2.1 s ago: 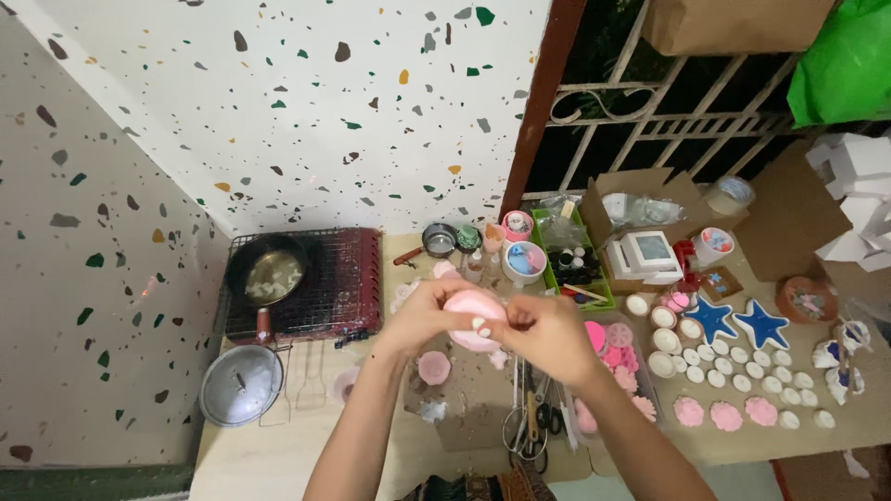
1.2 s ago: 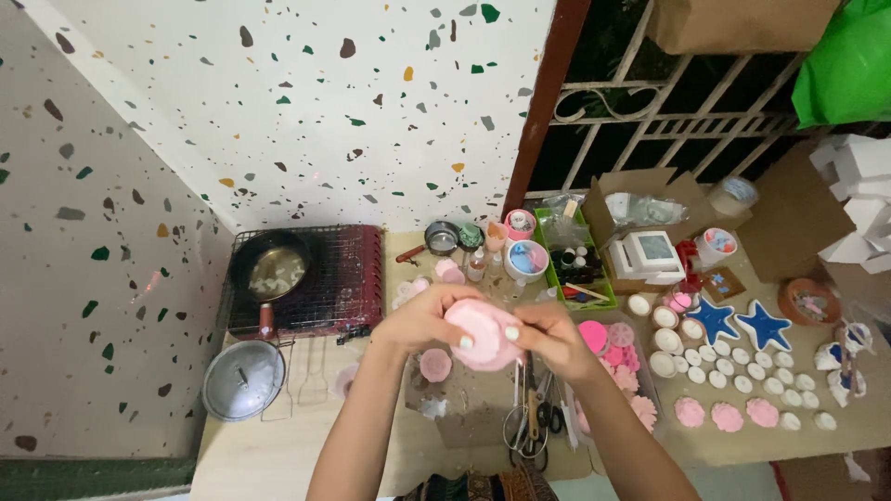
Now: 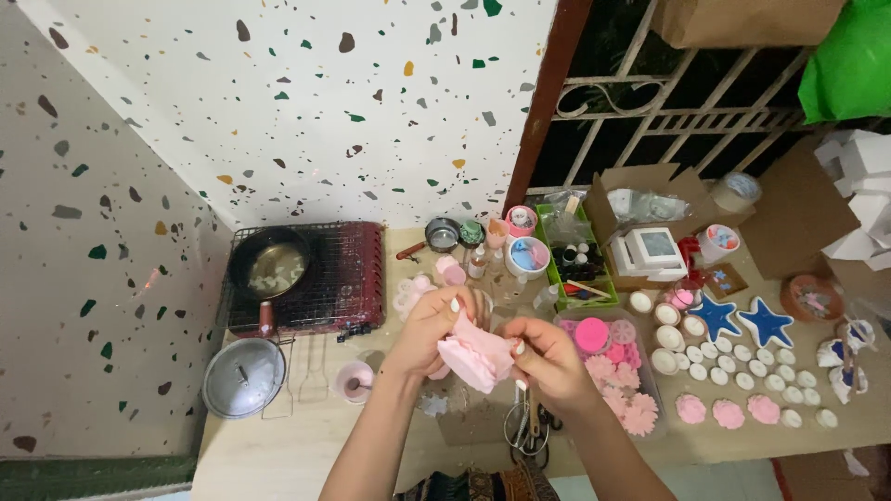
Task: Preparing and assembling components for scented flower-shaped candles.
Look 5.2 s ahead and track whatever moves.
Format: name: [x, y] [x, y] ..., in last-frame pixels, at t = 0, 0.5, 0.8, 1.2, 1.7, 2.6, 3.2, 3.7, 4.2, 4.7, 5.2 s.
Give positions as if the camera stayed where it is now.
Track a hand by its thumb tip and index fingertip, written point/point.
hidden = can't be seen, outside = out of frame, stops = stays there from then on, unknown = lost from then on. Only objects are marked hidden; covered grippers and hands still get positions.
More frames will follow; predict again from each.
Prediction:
pink silicone flower mold: [477, 354] [505, 341] [505, 335] [513, 318] [508, 313] [512, 318] [512, 324] [509, 302] [482, 287] [479, 345] [476, 300]
left hand: [458, 303]/[467, 324] [487, 328]/[484, 332] [479, 323]/[482, 325] [493, 328]/[490, 315] [496, 342]/[489, 333] [495, 340]/[491, 336] [497, 342]/[493, 338] [501, 329]/[495, 318] [481, 308]/[475, 269] [460, 350]/[484, 321] [463, 319]/[481, 280]
right hand: [514, 344]/[504, 341] [527, 321]/[517, 303] [537, 327]/[524, 302] [500, 351]/[526, 289] [511, 347]/[515, 288] [515, 353]/[518, 293] [521, 355]/[518, 303] [513, 330]/[518, 282] [517, 317]/[515, 294] [506, 361]/[523, 354] [503, 303]/[511, 291]

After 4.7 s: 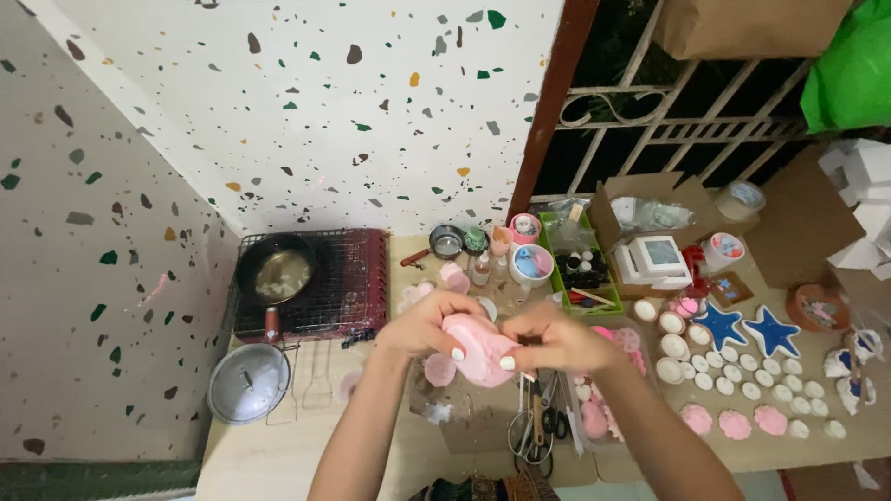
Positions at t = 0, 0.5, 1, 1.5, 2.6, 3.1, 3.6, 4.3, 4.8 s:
pink silicone flower mold: [480, 348] [477, 303] [488, 303] [489, 311] [476, 314] [482, 330] [485, 331] [484, 344] [472, 328]
left hand: [461, 353]/[485, 324] [464, 322]/[483, 284] [482, 289]/[484, 275] [481, 293]/[486, 283] [488, 318]/[480, 282] [504, 332]/[474, 310] [502, 352]/[471, 312] [495, 372]/[474, 326] [470, 323]/[457, 320]
right hand: [507, 364]/[524, 357] [504, 307]/[512, 295] [510, 315]/[520, 302] [519, 325]/[514, 312] [494, 362]/[504, 341] [509, 341]/[510, 324] [513, 335]/[516, 328] [510, 331]/[507, 334] [508, 319]/[501, 311]

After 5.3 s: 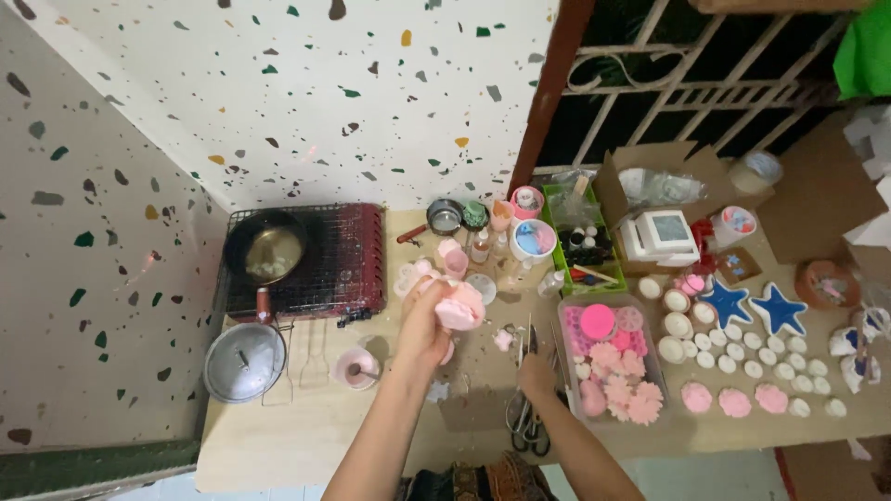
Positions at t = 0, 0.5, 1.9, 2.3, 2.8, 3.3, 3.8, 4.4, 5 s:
pink silicone flower mold: [458, 306] [472, 310] [506, 365] [513, 372] [514, 358] [461, 311] [493, 318] [491, 278] [492, 287]
thin wooden stick: [529, 341] [567, 305] [559, 416] [564, 427] [574, 391] [537, 344] hidden hidden hidden
left hand: [447, 285]/[442, 279] [465, 293]/[448, 293] [502, 340]/[491, 333] [509, 349]/[506, 334] [507, 338]/[499, 322] [448, 291]/[448, 283] [494, 300]/[490, 291] [501, 302]/[465, 263] [510, 313]/[460, 283]
right hand: [526, 363]/[527, 365] [547, 323]/[554, 318] [539, 412]/[584, 426] [538, 419]/[583, 429] [561, 380]/[600, 394] [529, 361]/[532, 361] [508, 322]/[505, 292] [516, 263]/[519, 260] [523, 269]/[525, 263]

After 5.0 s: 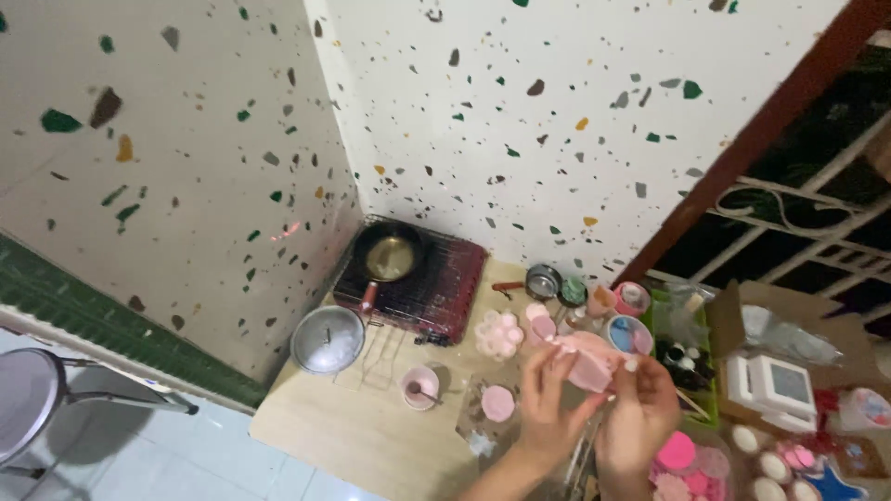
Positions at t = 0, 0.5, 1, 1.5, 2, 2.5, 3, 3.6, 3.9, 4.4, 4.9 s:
pink silicone flower mold: [590, 362] [620, 363] [543, 373] [349, 407] [291, 357] [251, 314] [221, 325] [222, 346] [226, 342] [237, 331] [252, 335]
small metal spoon: [425, 394] [425, 394] [425, 394] [425, 394] [425, 394] [425, 394] [437, 362] [376, 243] [389, 221] [385, 251] [387, 249]
black stove knob: [440, 341] [440, 341] [440, 341] [462, 345] [455, 339] [448, 329] stops
left hand: [601, 394]/[567, 345] [629, 397]/[601, 333] [547, 398]/[528, 353] [323, 393]/[348, 373] [276, 353]/[306, 336] [220, 317]/[266, 286] [182, 336]/[236, 297] [184, 358]/[232, 320] [185, 351]/[235, 316] [197, 338]/[252, 305] [216, 337]/[270, 310]
right hand: [625, 358]/[628, 354] [648, 373]/[646, 361] [575, 355]/[562, 349] [467, 342]/[460, 335] [460, 337]/[455, 338] [446, 416]/[451, 425] [462, 364]/[458, 370] [394, 255]/[392, 250] [404, 236]/[401, 230] [409, 265]/[406, 258] [411, 270]/[404, 259]

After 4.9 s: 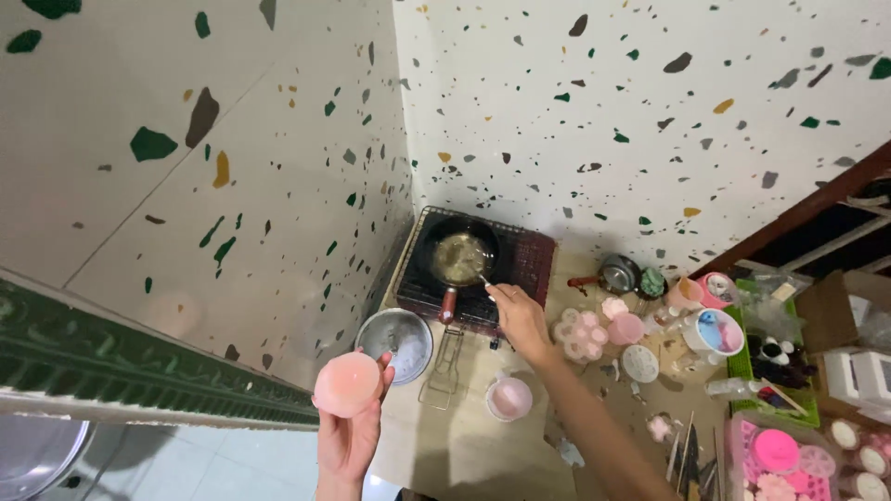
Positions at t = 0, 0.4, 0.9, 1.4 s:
pink silicone flower mold: [348, 384] [376, 358] [516, 384] [667, 424]
small metal spoon: [480, 276] [509, 331] [552, 416] hidden
left hand: [314, 392]/[359, 351] [347, 363]/[382, 334] [526, 408]/[509, 347] [671, 443]/[673, 393]
right hand: [500, 294]/[492, 282] [573, 347]/[565, 352] [567, 401]/[568, 379] [705, 426]/[690, 396]

